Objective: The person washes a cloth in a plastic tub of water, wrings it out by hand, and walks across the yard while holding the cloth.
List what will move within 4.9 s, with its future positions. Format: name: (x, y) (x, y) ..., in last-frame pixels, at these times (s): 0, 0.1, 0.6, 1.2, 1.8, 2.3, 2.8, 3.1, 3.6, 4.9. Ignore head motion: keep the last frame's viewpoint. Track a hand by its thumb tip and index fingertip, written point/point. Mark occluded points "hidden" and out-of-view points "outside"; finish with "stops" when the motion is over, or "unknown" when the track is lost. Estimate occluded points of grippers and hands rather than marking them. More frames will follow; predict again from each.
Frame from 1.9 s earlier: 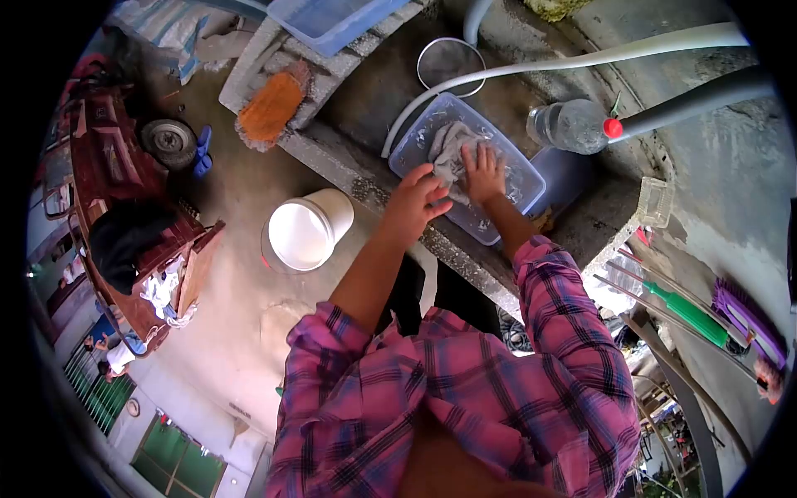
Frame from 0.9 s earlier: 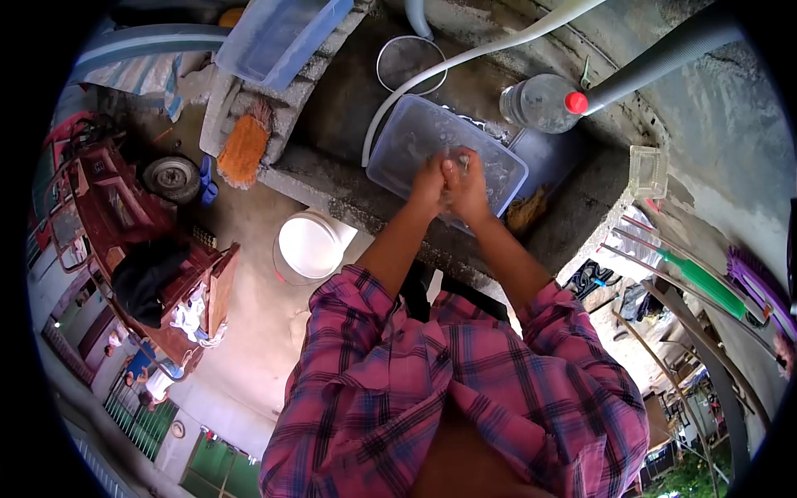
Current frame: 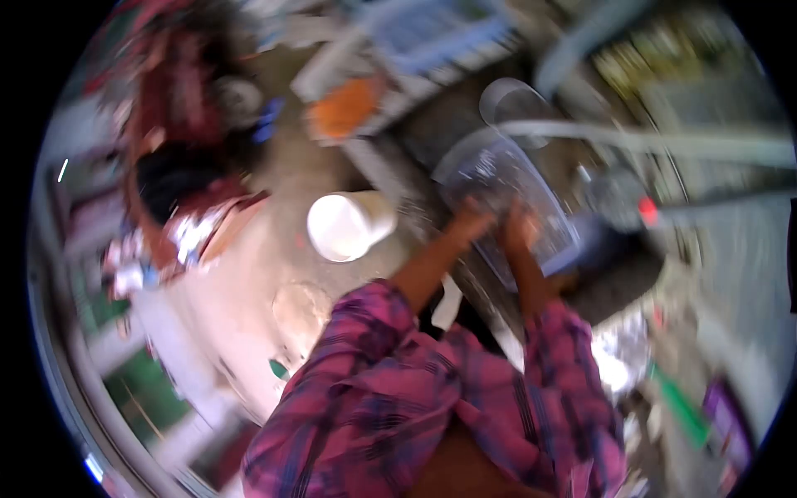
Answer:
grey cloth: (496, 205) (497, 209) (502, 237) (524, 253) (515, 229) (490, 237) (492, 209) (496, 205) (501, 229) (507, 214)
left hand: (495, 217)/(494, 206) (499, 215)/(494, 210) (511, 211)/(503, 208) (508, 218)/(504, 207) (506, 255)/(501, 233) (494, 213)/(505, 222) (502, 211)/(506, 208) (490, 210)/(484, 202) (487, 208)/(503, 220) (450, 170)/(434, 137)
right hand: (501, 226)/(516, 203) (496, 232)/(501, 211) (479, 259)/(489, 232) (546, 226)/(533, 221) (513, 237)/(523, 226) (498, 266)/(497, 244) (509, 220)/(516, 208) (528, 220)/(541, 211) (512, 234)/(513, 216) (582, 305)/(581, 270)

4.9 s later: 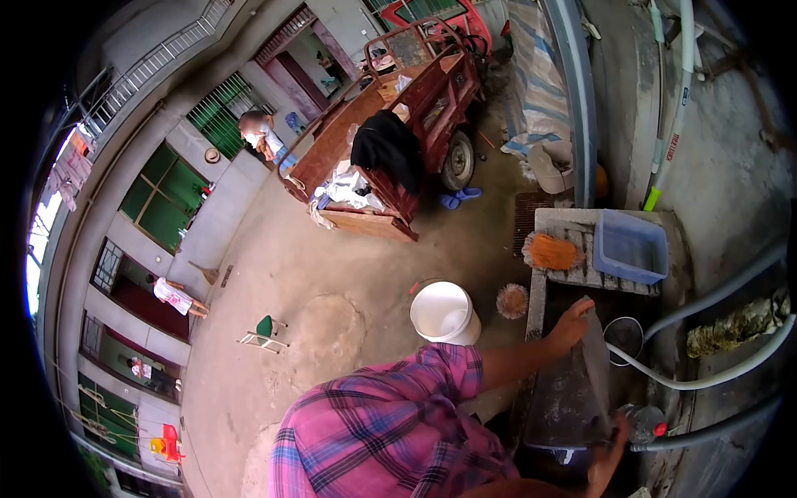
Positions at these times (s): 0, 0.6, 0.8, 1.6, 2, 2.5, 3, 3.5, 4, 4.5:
grey cloth: (595, 367) (577, 370) (578, 373) (570, 377) (579, 379) (572, 388) (549, 394) (568, 410) (559, 397) (560, 406)
left hand: (584, 327)/(588, 305) (561, 393)/(565, 388) (564, 395)/(562, 394) (587, 386)/(585, 385) (561, 425)/(571, 415) (564, 401)/(566, 397) (566, 373)/(561, 379) (576, 385)/(577, 382) (566, 393)/(565, 389) (563, 386)/(559, 386)
right hand: (598, 441)/(612, 420) (557, 410)/(572, 398) (566, 407)/(576, 403) (571, 397)/(575, 400) (571, 395)/(573, 395) (580, 398)/(591, 392) (536, 393)/(560, 383) (581, 405)/(586, 400) (558, 420)/(572, 418) (555, 403)/(566, 391)

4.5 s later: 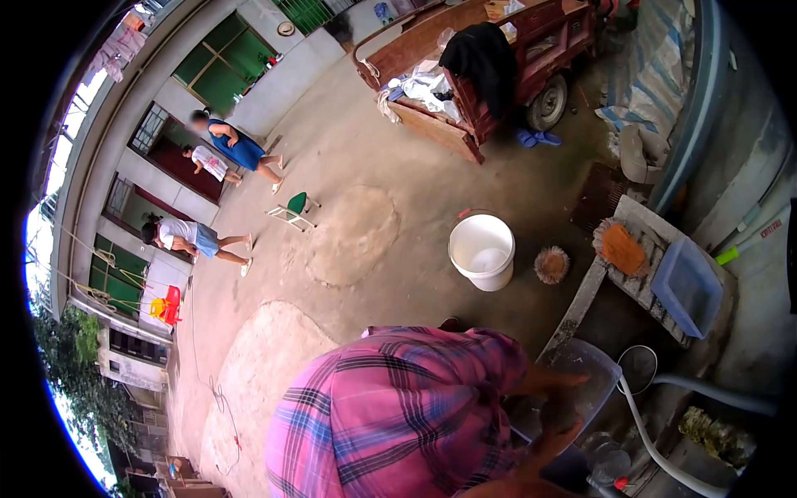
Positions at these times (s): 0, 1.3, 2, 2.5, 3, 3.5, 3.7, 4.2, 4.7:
grey cloth: (558, 411) (550, 405) (562, 410) (571, 422) (565, 414) (570, 407) (561, 413) (569, 394) (565, 397)
left hand: (570, 390)/(565, 385) (564, 397)/(567, 391) (569, 395)/(572, 386) (563, 396)/(567, 393) (582, 396)/(577, 401) (586, 400)/(581, 406) (584, 403)/(580, 400) (577, 388)/(571, 372) (584, 390)/(583, 401)
right hand: (558, 411)/(573, 402) (554, 413)/(569, 414) (583, 422)/(595, 419) (550, 408)/(557, 405) (561, 421)/(579, 418) (568, 408)/(578, 412) (574, 418)/(579, 421) (554, 410)/(561, 413) (554, 398)/(574, 393)

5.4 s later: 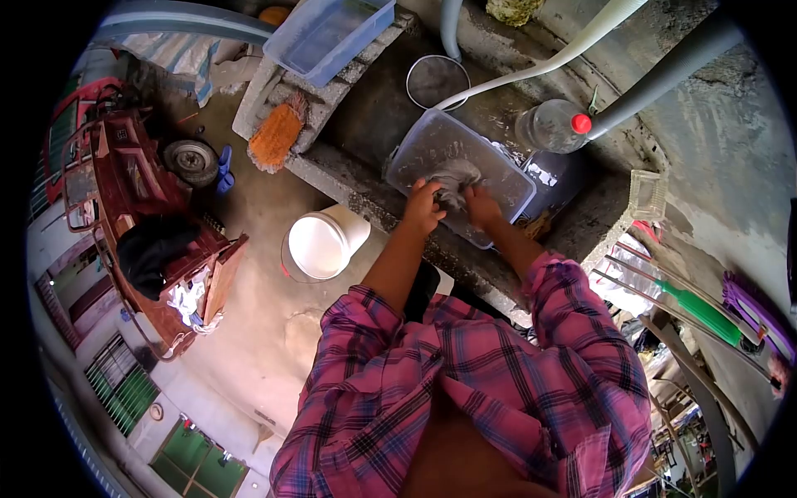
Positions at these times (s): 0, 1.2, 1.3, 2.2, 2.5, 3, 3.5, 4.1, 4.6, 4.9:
grey cloth: (453, 187) (470, 186) (467, 175) (451, 201) (466, 181) (453, 177) (462, 222) (481, 202) (477, 197) (477, 185)
left hand: (437, 183)/(422, 179) (467, 174)/(461, 166) (452, 181)/(446, 166) (444, 158)/(460, 167) (450, 174)/(462, 177) (438, 179)/(411, 166) (460, 179)/(476, 187) (465, 188)/(500, 194) (484, 212)/(464, 189) (475, 194)/(461, 181)
right hand: (473, 199)/(481, 186) (494, 190)/(498, 165) (501, 208)/(494, 181) (446, 229)/(446, 198) (444, 206)/(448, 196) (477, 189)/(489, 177) (477, 253)/(462, 221) (528, 168)/(493, 157) (467, 179)/(475, 169) (491, 164)/(499, 154)

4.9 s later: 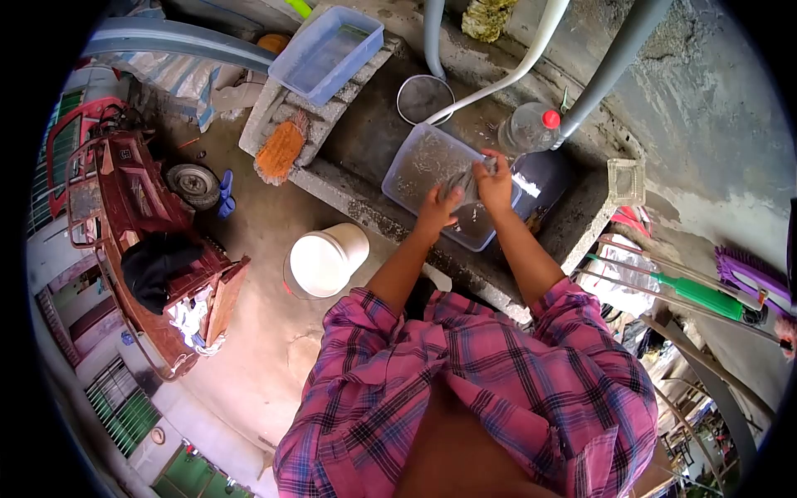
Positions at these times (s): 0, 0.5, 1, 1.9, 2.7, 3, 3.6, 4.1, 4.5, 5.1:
grey cloth: (463, 186) (476, 221) (475, 234) (429, 247) (427, 253) (424, 259) (416, 267) (417, 266) (417, 267) (456, 197)
translucent blue plastic tub: (450, 186) (450, 186) (450, 186) (442, 188) (482, 187) (470, 199) (468, 177) (447, 191) (459, 194) (459, 194)
white corrugated hose: (513, 76) (513, 76) (513, 76) (513, 76) (513, 76) (513, 76) (513, 76) (513, 76) (514, 83) (570, 189)
left hand: (461, 192)/(449, 184) (507, 257)/(507, 251) (506, 256)/(506, 246) (408, 240)/(402, 245) (403, 254)/(395, 258) (399, 261)/(391, 264) (389, 262)/(381, 265) (394, 256)/(386, 258) (393, 256)/(385, 251) (432, 191)/(417, 182)
right hand: (475, 165)/(481, 156) (457, 191)/(463, 209) (439, 218)/(450, 224) (486, 188)/(483, 179) (517, 200)/(514, 196) (512, 206)/(508, 202) (512, 188)/(509, 180) (475, 166)/(489, 152) (458, 81)/(450, 85) (457, 190)/(447, 181)

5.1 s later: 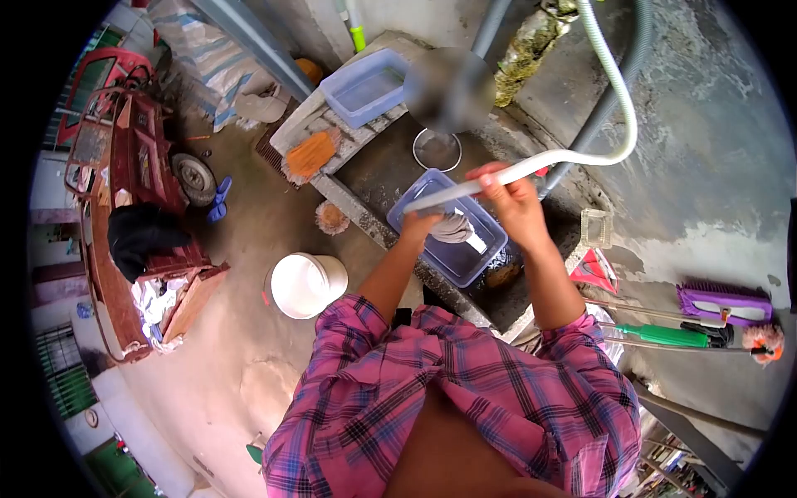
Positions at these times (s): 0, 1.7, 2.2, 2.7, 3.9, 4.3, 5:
white corrugated hose: (560, 156) hidden hidden hidden (521, 126) (516, 123) (496, 110)

